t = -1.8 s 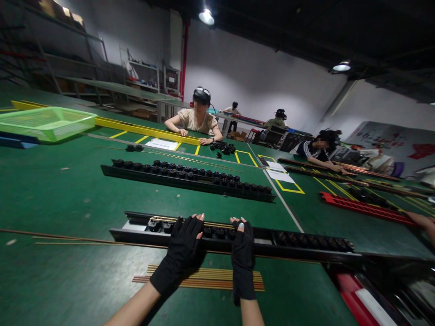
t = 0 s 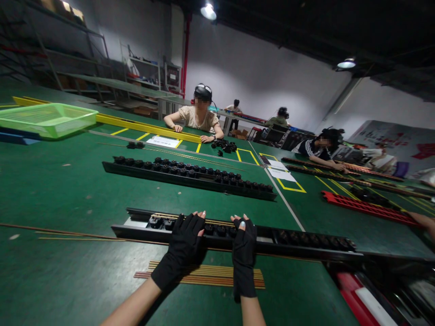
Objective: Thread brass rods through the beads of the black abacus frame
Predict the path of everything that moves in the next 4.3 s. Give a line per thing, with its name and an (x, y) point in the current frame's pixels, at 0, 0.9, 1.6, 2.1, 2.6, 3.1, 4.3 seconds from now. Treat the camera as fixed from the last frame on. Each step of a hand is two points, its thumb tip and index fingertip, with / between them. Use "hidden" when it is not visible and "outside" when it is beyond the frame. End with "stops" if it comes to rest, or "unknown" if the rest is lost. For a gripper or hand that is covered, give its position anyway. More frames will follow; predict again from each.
right hand: (243, 223)/(233, 219) (235, 228)/(231, 218) (222, 231)/(221, 218) (214, 231)/(214, 217) (212, 230)/(211, 217) (212, 230)/(210, 217) (198, 234)/(206, 216)

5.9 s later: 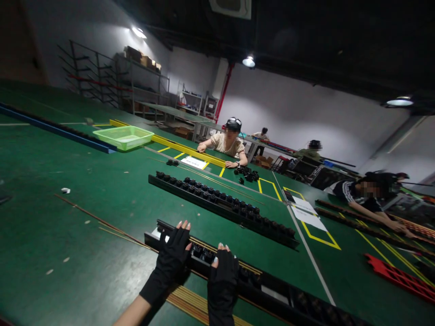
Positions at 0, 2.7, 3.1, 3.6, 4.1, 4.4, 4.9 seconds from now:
left hand: (186, 249)/(192, 236) (204, 253)/(209, 244) (212, 256)/(219, 246) (221, 259)/(226, 250) (220, 257)/(226, 244) (218, 257)/(226, 248) (219, 276)/(224, 257)
right hand: (209, 258)/(216, 247) (220, 259)/(217, 246) unknown

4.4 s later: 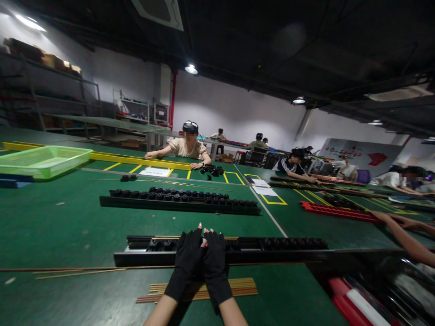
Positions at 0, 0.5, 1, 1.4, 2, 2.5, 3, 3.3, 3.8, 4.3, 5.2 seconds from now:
left hand: (200, 244)/(206, 234) (205, 260)/(206, 243) (199, 245)/(203, 234) (199, 246)/(203, 235) (200, 247)/(203, 234) (200, 245)/(203, 232) (201, 243)/(203, 231) (202, 244)/(203, 230) (202, 245)/(202, 231) (200, 245)/(203, 232) (200, 245)/(205, 234)
right hand: (207, 243)/(203, 232) (215, 241)/(214, 230) (220, 237)/(217, 230) (221, 239)/(220, 230) (230, 240)/(229, 231) (223, 239)/(228, 227) (215, 241)/(222, 228) (209, 245)/(217, 230) (209, 243)/(217, 231) (205, 245)/(209, 232) (198, 242)/(201, 231)

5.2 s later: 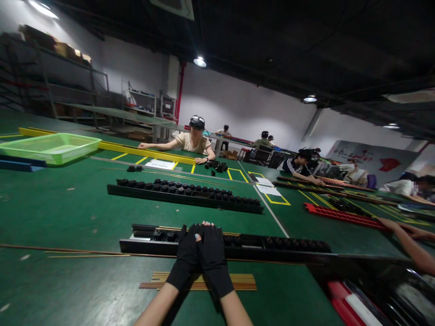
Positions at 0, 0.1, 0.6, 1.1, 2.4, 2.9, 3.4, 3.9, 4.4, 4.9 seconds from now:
left hand: (203, 237)/(209, 228) (203, 237)/(208, 228) (195, 235)/(199, 224) (193, 238)/(196, 224) (183, 242)/(188, 234) (174, 235)/(179, 225) (173, 236)/(178, 229) (178, 234)/(183, 228) (180, 233)/(185, 227) (189, 235)/(192, 228)

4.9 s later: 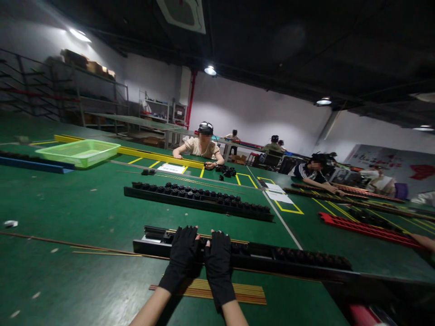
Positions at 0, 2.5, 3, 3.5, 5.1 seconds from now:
left hand: (196, 240)/(199, 233) (211, 249)/(214, 242) stops

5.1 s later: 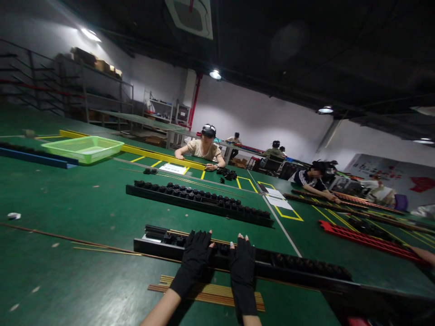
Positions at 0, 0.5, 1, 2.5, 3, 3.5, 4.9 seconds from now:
left hand: (209, 252)/(214, 244) (209, 250)/(214, 240) (208, 246)/(213, 237) (207, 246)/(213, 236) (207, 246)/(212, 235) (201, 241)/(206, 230) (187, 236)/(192, 230)

